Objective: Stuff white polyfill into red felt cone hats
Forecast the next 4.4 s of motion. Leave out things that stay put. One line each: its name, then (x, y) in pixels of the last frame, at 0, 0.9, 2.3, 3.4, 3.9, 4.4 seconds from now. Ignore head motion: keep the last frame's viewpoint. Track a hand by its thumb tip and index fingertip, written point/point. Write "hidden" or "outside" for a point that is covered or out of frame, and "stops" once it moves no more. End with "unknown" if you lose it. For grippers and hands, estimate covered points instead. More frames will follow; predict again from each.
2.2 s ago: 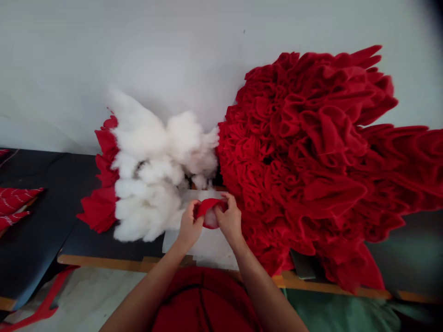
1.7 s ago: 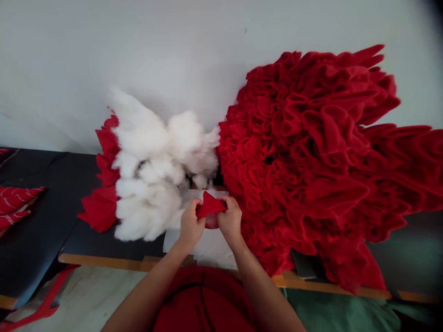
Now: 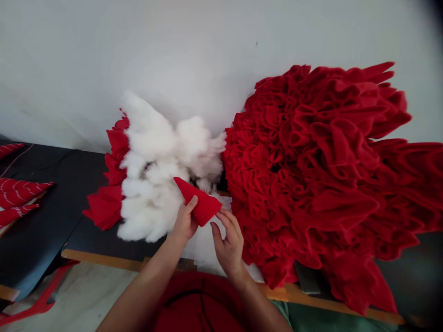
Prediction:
red felt cone hat: (200, 203) (203, 206) (201, 208) (198, 213) stops
left hand: (197, 194)/(202, 191) (196, 196)/(202, 193) (197, 200)/(198, 199) (191, 197)/(201, 200) (193, 199)/(201, 198) (198, 205)/(200, 197)
right hand: (215, 222)/(213, 212) (205, 224)/(199, 208) (206, 231)/(204, 214) (197, 239)/(193, 220) (200, 238)/(194, 228) (196, 239)/(197, 213)

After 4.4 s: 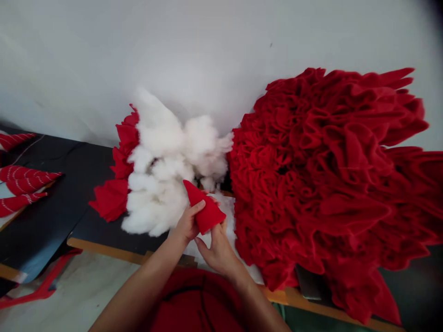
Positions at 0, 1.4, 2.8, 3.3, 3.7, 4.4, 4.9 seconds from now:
red felt cone hat: (205, 208) (195, 205) (185, 199) (201, 194) (205, 195) (206, 200) (205, 197)
small tuft of white polyfill: hidden hidden hidden hidden hidden (229, 185) (214, 196)
left hand: (204, 202)/(206, 194) (193, 207)/(196, 194) (167, 186)/(177, 185) (187, 180)/(196, 180) (192, 182)/(201, 180) (200, 185)/(208, 186) (200, 182)/(206, 185)
right hand: (200, 235)/(202, 210) (215, 230)/(209, 222) (217, 196)/(214, 193) (222, 196)/(221, 192) (215, 200)/(212, 191) (231, 184)/(227, 181) (221, 193)/(216, 192)

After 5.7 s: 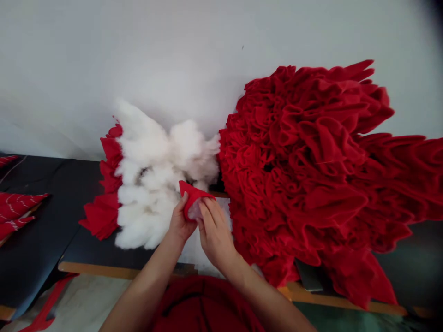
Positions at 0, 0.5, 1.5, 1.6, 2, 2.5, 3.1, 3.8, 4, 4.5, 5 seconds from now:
red felt cone hat: (194, 198) (197, 200) (206, 224) (198, 229) (191, 254) (203, 265) (244, 272) (158, 274) (149, 274) (164, 283) (166, 275)
small tuft of white polyfill: (195, 210) (195, 220) hidden hidden hidden hidden hidden hidden hidden hidden hidden
left hand: (190, 192)/(198, 192) (191, 198)/(198, 193) (204, 214)/(204, 213) (198, 218)/(200, 218) (191, 265)/(195, 238) (214, 275)/(210, 254) (234, 257)/(232, 238) (137, 244)/(147, 232) (128, 243)/(134, 235) (140, 244)/(147, 240) (139, 236)/(152, 233)
right hand: (200, 218)/(195, 201) (197, 231)/(196, 210) (220, 239)/(219, 229) (218, 247)/(219, 236) (205, 283)/(213, 267) (214, 294)/(221, 280) (254, 284)/(253, 267) (172, 282)/(178, 263) (162, 283)/(171, 261) (175, 292)/(181, 264) (197, 311)/(197, 284)

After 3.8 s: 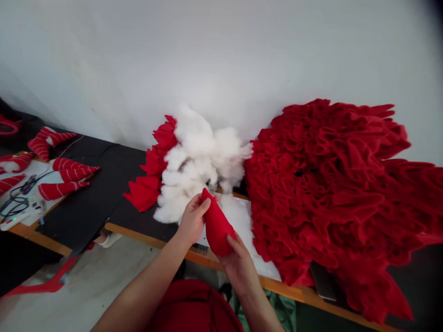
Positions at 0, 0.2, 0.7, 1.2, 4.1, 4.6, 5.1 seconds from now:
right hand: (227, 234)/(226, 227) (221, 233)/(220, 224) (231, 239)/(229, 228) (248, 255)/(247, 239) (222, 217)/(225, 200) (219, 222)/(225, 199) unknown

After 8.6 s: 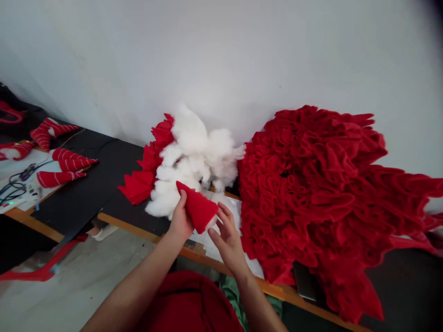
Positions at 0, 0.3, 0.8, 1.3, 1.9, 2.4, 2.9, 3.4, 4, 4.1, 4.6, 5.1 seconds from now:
red felt cone hat: (199, 207) (202, 217) (198, 213) (205, 216) (203, 211) (207, 214) (201, 206) (202, 204) (205, 208) (205, 208) (206, 207) (197, 206)
left hand: (185, 191)/(196, 192) (194, 195)/(203, 192) (186, 193)/(197, 192) (204, 204)/(206, 197) (199, 199)/(201, 191) (202, 200)/(204, 192) (192, 193)/(203, 195) (201, 200)/(200, 190) (203, 204)/(200, 186) (204, 206)/(199, 185) (202, 205)/(202, 190) (186, 197)/(198, 194)
right hand: (208, 227)/(211, 206) (200, 237)/(205, 206) (198, 232)/(202, 205) (199, 222)/(218, 195) (198, 229)/(206, 202) (200, 225)/(215, 197) (207, 226)/(200, 214) (213, 218)/(209, 206) (200, 225)/(203, 205) (204, 224)/(207, 206) (208, 224)/(209, 207) (204, 229)/(200, 216)

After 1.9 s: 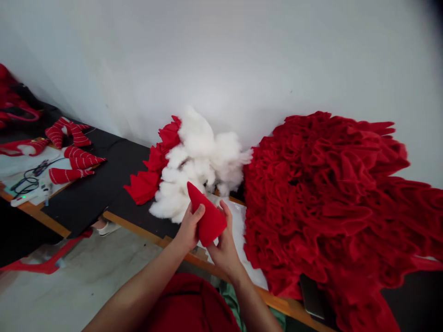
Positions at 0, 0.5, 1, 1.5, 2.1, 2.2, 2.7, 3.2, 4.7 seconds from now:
left hand: (204, 204)/(205, 196) (207, 205)/(209, 196) (197, 196)/(208, 199) (206, 205)/(204, 195) (208, 210)/(205, 191) (209, 211)/(205, 189) (207, 211)/(208, 195) (191, 201)/(203, 198) (199, 211)/(199, 207)
right hand: (202, 235)/(211, 207) (204, 231)/(220, 202) (211, 232)/(205, 219) (218, 225)/(213, 212) (204, 231)/(208, 211) (208, 230)/(211, 212) (212, 231)/(214, 213) (208, 236)/(205, 221) (217, 237)/(214, 222)

